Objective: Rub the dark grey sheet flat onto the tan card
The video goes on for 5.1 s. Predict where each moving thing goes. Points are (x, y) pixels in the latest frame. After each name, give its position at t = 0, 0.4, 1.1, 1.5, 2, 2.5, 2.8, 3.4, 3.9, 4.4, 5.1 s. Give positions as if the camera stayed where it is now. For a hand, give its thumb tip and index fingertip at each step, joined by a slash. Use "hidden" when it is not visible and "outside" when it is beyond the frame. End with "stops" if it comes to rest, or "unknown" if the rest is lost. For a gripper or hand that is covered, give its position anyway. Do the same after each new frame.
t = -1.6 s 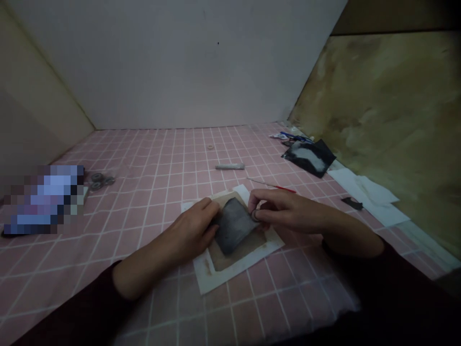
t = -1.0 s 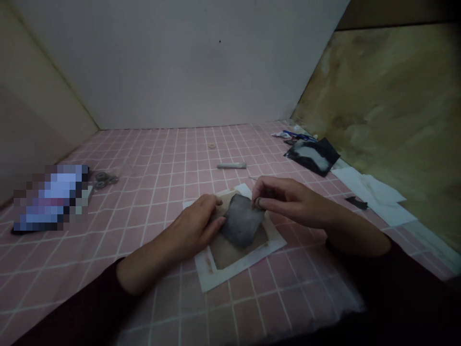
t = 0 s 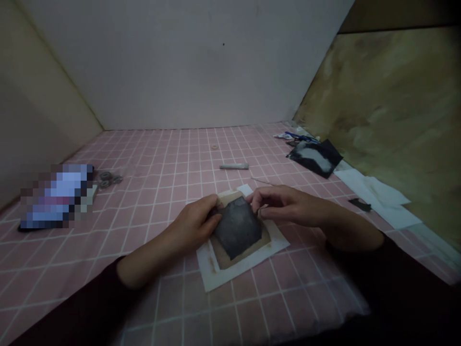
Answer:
small dark ring: (259, 212) (259, 220) (254, 195) (248, 207) (245, 205) (245, 210) (247, 208) (244, 209) hidden hidden hidden
left hand: (220, 215)/(220, 216) (221, 223)/(218, 223) (219, 224)/(231, 207) (215, 227)/(228, 222) (224, 225)/(226, 226) (222, 224)/(224, 228) (228, 231)/(229, 236) (230, 246)/(235, 245) (232, 251)/(236, 250) (234, 249)/(236, 246) (230, 249)/(236, 245)
right hand: (260, 216)/(258, 215) (261, 224)/(258, 225) (255, 196)/(251, 196) (249, 207)/(247, 207) (246, 207)/(247, 205) (245, 210)/(245, 210) (246, 208)/(247, 208) (248, 210)/(245, 210) (242, 210)/(243, 214) (240, 210)/(242, 215) (238, 210)/(239, 214)

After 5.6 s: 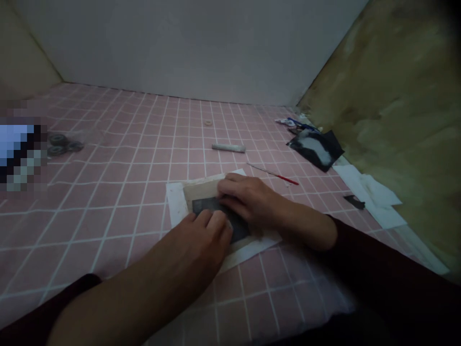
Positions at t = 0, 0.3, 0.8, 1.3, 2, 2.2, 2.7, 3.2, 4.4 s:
right hand: (228, 199)/(227, 206) (228, 199)/(226, 205) (232, 200)/(235, 203) (228, 196)/(226, 201) (229, 197)/(229, 201) (230, 198)/(233, 201) (227, 197)/(226, 203) (223, 197)/(221, 204) (229, 198)/(227, 195)

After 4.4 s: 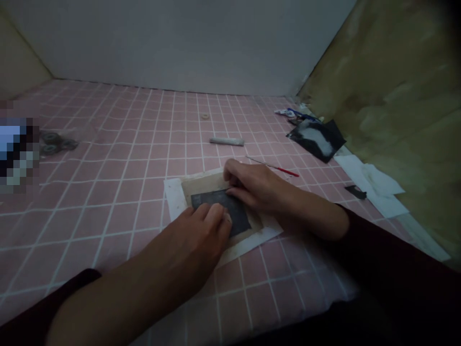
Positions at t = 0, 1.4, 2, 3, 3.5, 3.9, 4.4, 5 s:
right hand: (226, 190)/(223, 187) (226, 190)/(227, 195) (227, 190)/(226, 196) (221, 191)/(220, 197) (229, 187)/(228, 193) (227, 187)/(228, 193) (228, 195)/(226, 203) (233, 191)/(233, 196)

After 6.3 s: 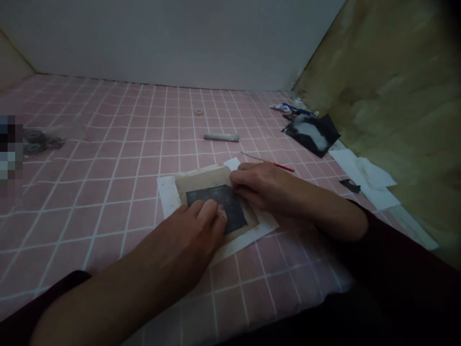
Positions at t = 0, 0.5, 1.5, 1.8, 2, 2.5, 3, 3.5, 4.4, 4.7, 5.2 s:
right hand: (233, 190)/(236, 198) (226, 195)/(224, 202) (227, 192)/(226, 200) (226, 190)/(224, 196) (229, 188)/(230, 194) (223, 191)/(221, 198) (228, 187)/(229, 192) (232, 187)/(231, 192) (224, 187)/(225, 191) (222, 188)/(219, 194) (230, 185)/(230, 189)

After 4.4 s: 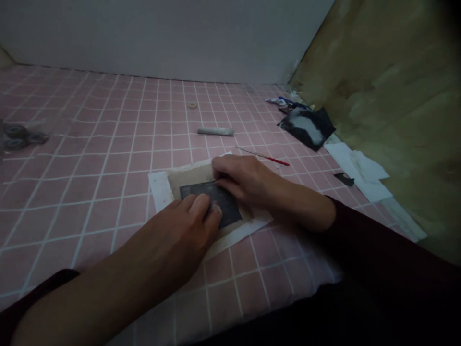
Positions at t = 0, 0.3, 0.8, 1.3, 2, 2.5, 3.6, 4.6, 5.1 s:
left hand: (202, 226)/(211, 227) (200, 226)/(210, 228) (203, 227)/(210, 230) (201, 226)/(210, 229) (198, 227)/(208, 235) (203, 220)/(204, 218) (202, 220)/(201, 221) stops
right hand: (219, 183)/(220, 187) (217, 184)/(213, 190) (225, 180)/(225, 185) (223, 189)/(223, 197) (227, 193)/(225, 202) (231, 201)/(233, 208) (233, 198)/(233, 201) (235, 198)/(238, 204) (227, 200)/(227, 205)

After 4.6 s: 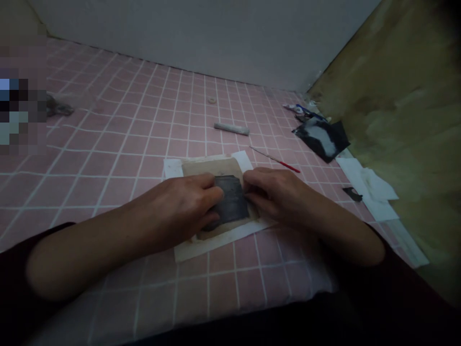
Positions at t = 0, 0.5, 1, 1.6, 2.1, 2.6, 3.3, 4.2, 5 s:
right hand: (243, 194)/(246, 199) (236, 194)/(236, 198) (240, 196)/(239, 201) (237, 190)/(236, 195) (240, 188)/(241, 193) (242, 184)/(238, 183) (239, 190)/(237, 195) (242, 189)/(241, 195) (239, 200)/(240, 206)

